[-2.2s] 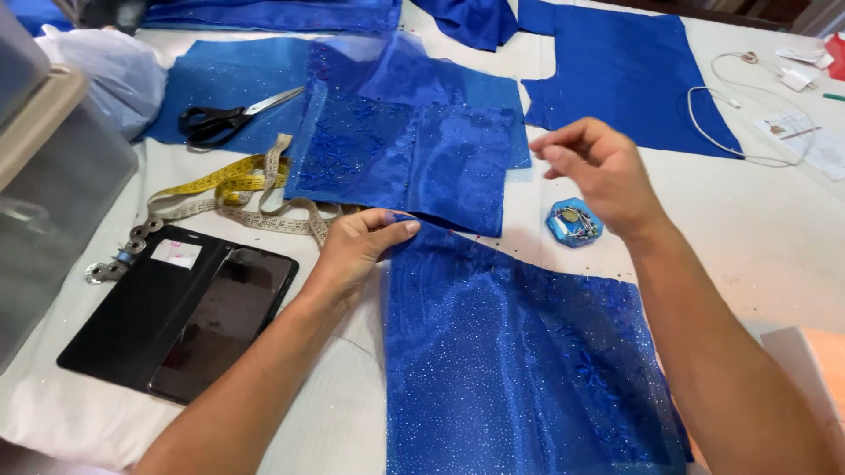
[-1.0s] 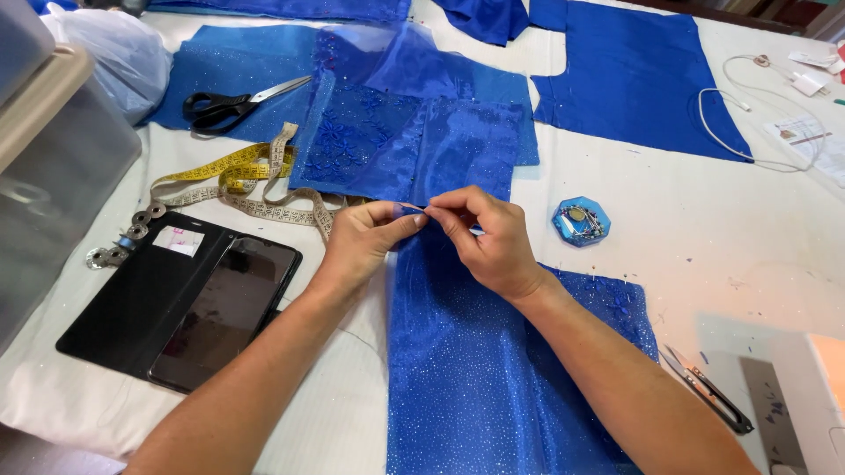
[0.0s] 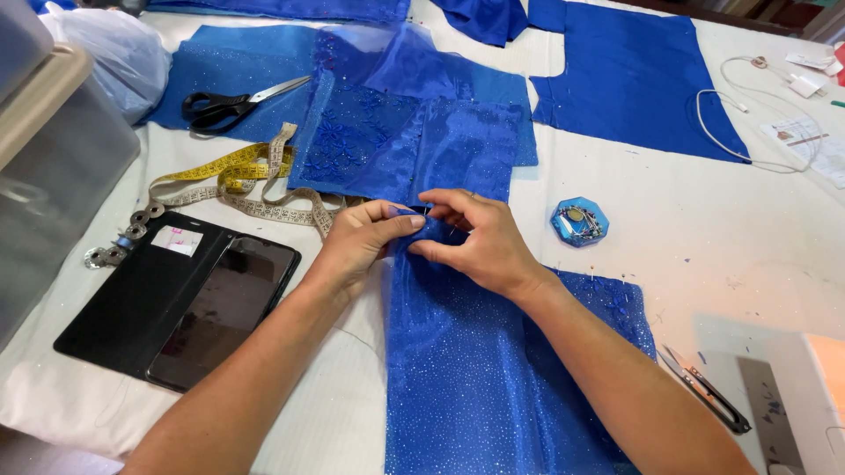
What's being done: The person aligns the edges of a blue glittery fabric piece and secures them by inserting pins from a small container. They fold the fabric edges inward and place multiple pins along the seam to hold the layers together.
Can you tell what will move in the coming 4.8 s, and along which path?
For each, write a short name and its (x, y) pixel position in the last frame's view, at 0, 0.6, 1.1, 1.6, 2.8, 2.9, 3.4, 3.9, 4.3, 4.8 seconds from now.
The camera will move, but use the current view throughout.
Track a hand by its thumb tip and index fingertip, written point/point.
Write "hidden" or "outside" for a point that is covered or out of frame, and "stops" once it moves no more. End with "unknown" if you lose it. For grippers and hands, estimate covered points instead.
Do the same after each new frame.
blue glittery layered fabric piece: (512, 356) (512, 356) (507, 357) (517, 360) (511, 346) (508, 344) (495, 354) (493, 354) (492, 348) (501, 370)
small straight sewing pin: (426, 214) (425, 218) (423, 220) (422, 222) (423, 261) (423, 258) (428, 248) (426, 246) (424, 252) (421, 260)
left hand: (426, 222)/(418, 218) (424, 222)/(414, 221) (420, 215)/(411, 216) (423, 228)/(415, 221) (404, 305)/(404, 292) (408, 292)/(409, 284) (400, 292)/(395, 286) (383, 299)/(387, 288) (424, 308)/(431, 281) outside/(509, 384)
right hand: (413, 247)/(420, 197) (415, 248)/(417, 208) (430, 239)/(430, 201) (546, 229)/(539, 222) (627, 284)/(636, 300) (628, 289)/(639, 312) (622, 314)/(631, 326) (614, 321)/(626, 331) (617, 322)/(646, 326) (529, 459)/(526, 422)

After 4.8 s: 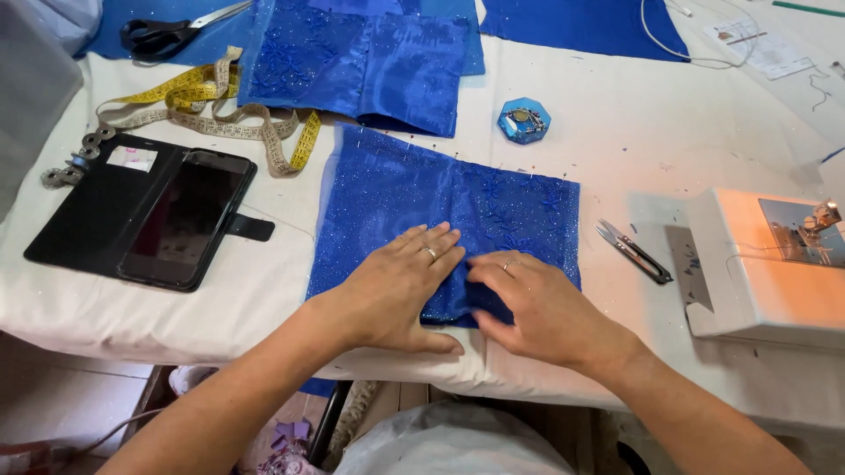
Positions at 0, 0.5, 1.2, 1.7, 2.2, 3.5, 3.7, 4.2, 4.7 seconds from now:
blue glittery layered fabric piece: (446, 240) (452, 240) (458, 221) (456, 221) (457, 217) (452, 230) stops
left hand: (456, 355)/(456, 254) (447, 252)/(456, 208) (477, 195)/(474, 149) (455, 166)/(462, 155) (468, 152)/(476, 145) (452, 190)/(470, 171) (452, 195)/(470, 176) stops
right hand: (474, 312)/(470, 281) (499, 198)/(496, 198) (457, 239)/(456, 215) (454, 240)/(450, 202) (453, 243)/(451, 209) (452, 241)/(447, 218) (454, 243)/(448, 219) (461, 246)/(457, 198) (462, 245)/(462, 194)

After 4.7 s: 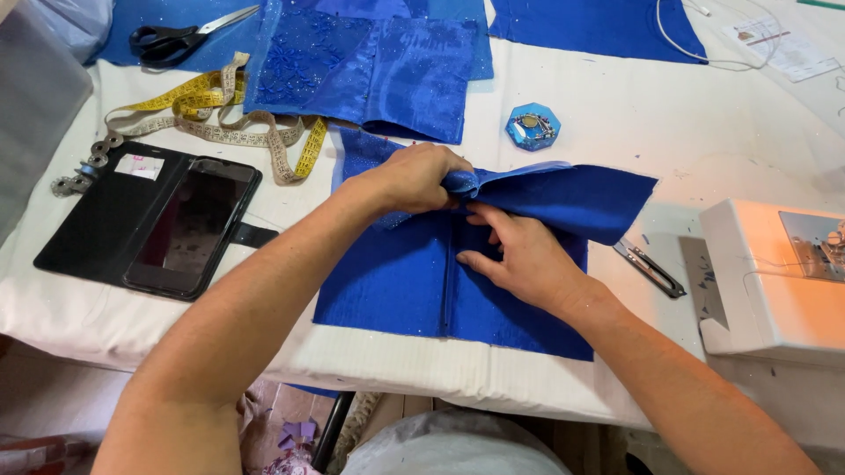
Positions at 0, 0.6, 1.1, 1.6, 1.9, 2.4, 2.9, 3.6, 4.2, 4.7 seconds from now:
left hand: (453, 205)/(476, 187) (452, 208)/(473, 197) (454, 209)/(473, 198) (452, 210)/(474, 194) (441, 288)/(452, 234) (469, 341)/(454, 234) (467, 340)/(456, 233) (464, 328)/(443, 270) (454, 229)/(464, 222) (452, 241)/(462, 231)
right hand: (465, 255)/(466, 203) (466, 256)/(465, 207) (466, 257)/(467, 211) (466, 259)/(461, 215) (511, 384)/(494, 327) (476, 215)/(461, 201) (464, 205)/(455, 184) (452, 237)/(455, 182) (456, 251)/(457, 179) (468, 220)/(463, 171)

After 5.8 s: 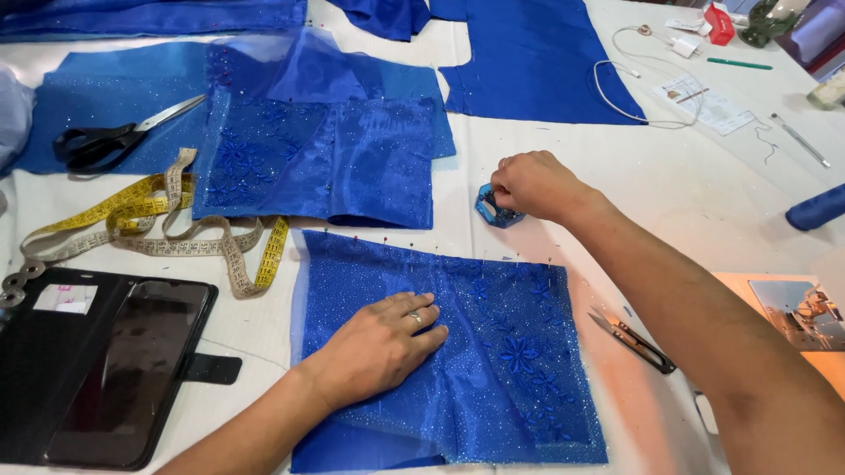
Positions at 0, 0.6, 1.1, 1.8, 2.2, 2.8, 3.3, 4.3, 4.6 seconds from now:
small straight sewing pin: hidden (516, 168) (473, 205) (432, 262) (436, 268) (434, 270) (432, 274) (436, 283) (438, 283)
left hand: (437, 346)/(443, 331) (435, 340)/(448, 331) (435, 339)/(450, 330) (435, 339)/(447, 330) (436, 341)/(446, 332) (439, 343)/(447, 333) (440, 341)/(441, 335) (400, 275)/(385, 242) (388, 276)/(387, 262)
right hand: (505, 190)/(509, 199) (514, 179)/(508, 164) (479, 201)/(474, 198) (448, 259)/(447, 262) (441, 270)/(438, 274) (438, 275)/(440, 279) (433, 278)/(434, 275) (437, 321)/(433, 271) (442, 321)/(436, 270)

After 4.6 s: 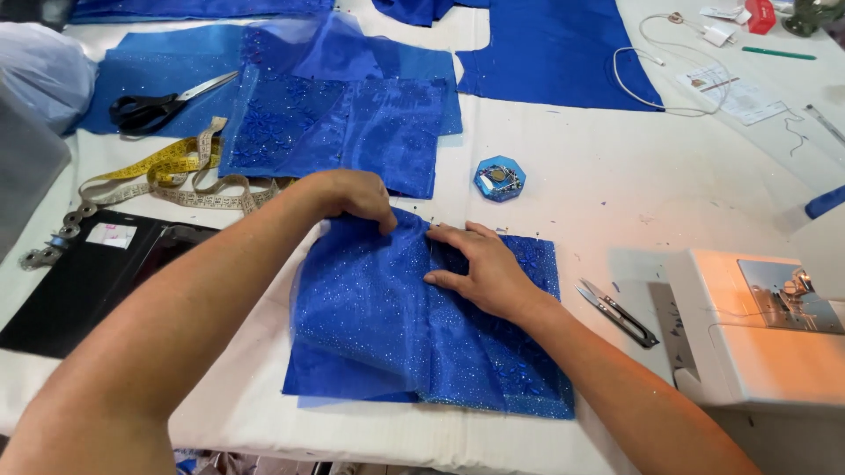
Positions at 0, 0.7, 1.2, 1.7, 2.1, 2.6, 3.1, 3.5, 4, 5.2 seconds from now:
left hand: (385, 239)/(387, 227) (426, 266)/(397, 228) (427, 262)/(406, 232) (430, 266)/(419, 243) (429, 268)/(421, 244) (431, 267)/(419, 240) (432, 271)/(418, 236) (433, 270)/(418, 233) (417, 267)/(408, 236) (407, 398)/(433, 312)
right hand: (429, 279)/(427, 233) (428, 279)/(428, 234) (439, 250)/(431, 236) (440, 241)/(437, 237) (437, 240)/(435, 238) (437, 278)/(436, 235) (432, 276)/(435, 238) (432, 276)/(436, 241) (431, 284)/(433, 244) (457, 376)/(442, 343)

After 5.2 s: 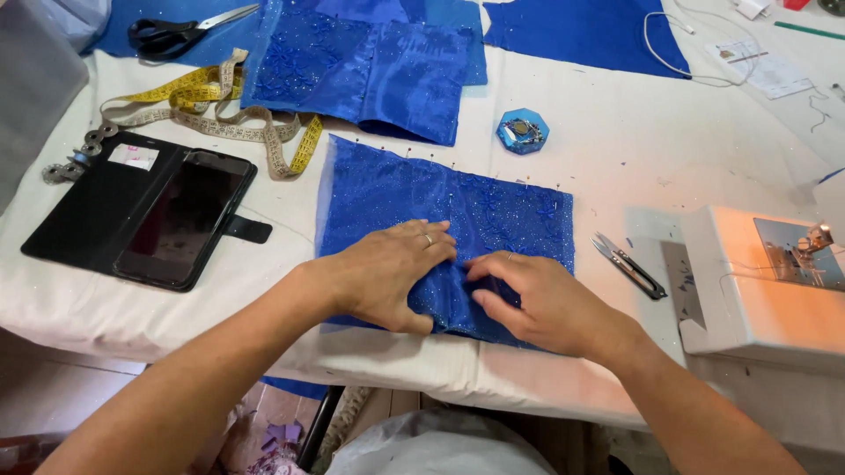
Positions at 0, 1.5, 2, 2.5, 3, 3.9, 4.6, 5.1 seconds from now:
left hand: (427, 325)/(454, 250) (438, 244)/(453, 237) (418, 271)/(443, 259) (429, 342)/(426, 280) (456, 277)/(443, 272) (453, 279)/(448, 272) (453, 279)/(448, 268) (459, 281)/(452, 269)
right hand: (477, 307)/(463, 277) (473, 264)/(466, 242) (467, 299)/(462, 275) (462, 376)/(455, 286) (521, 300)/(509, 272) (546, 260)/(580, 290) (551, 260)/(568, 287) (553, 258)/(571, 282)

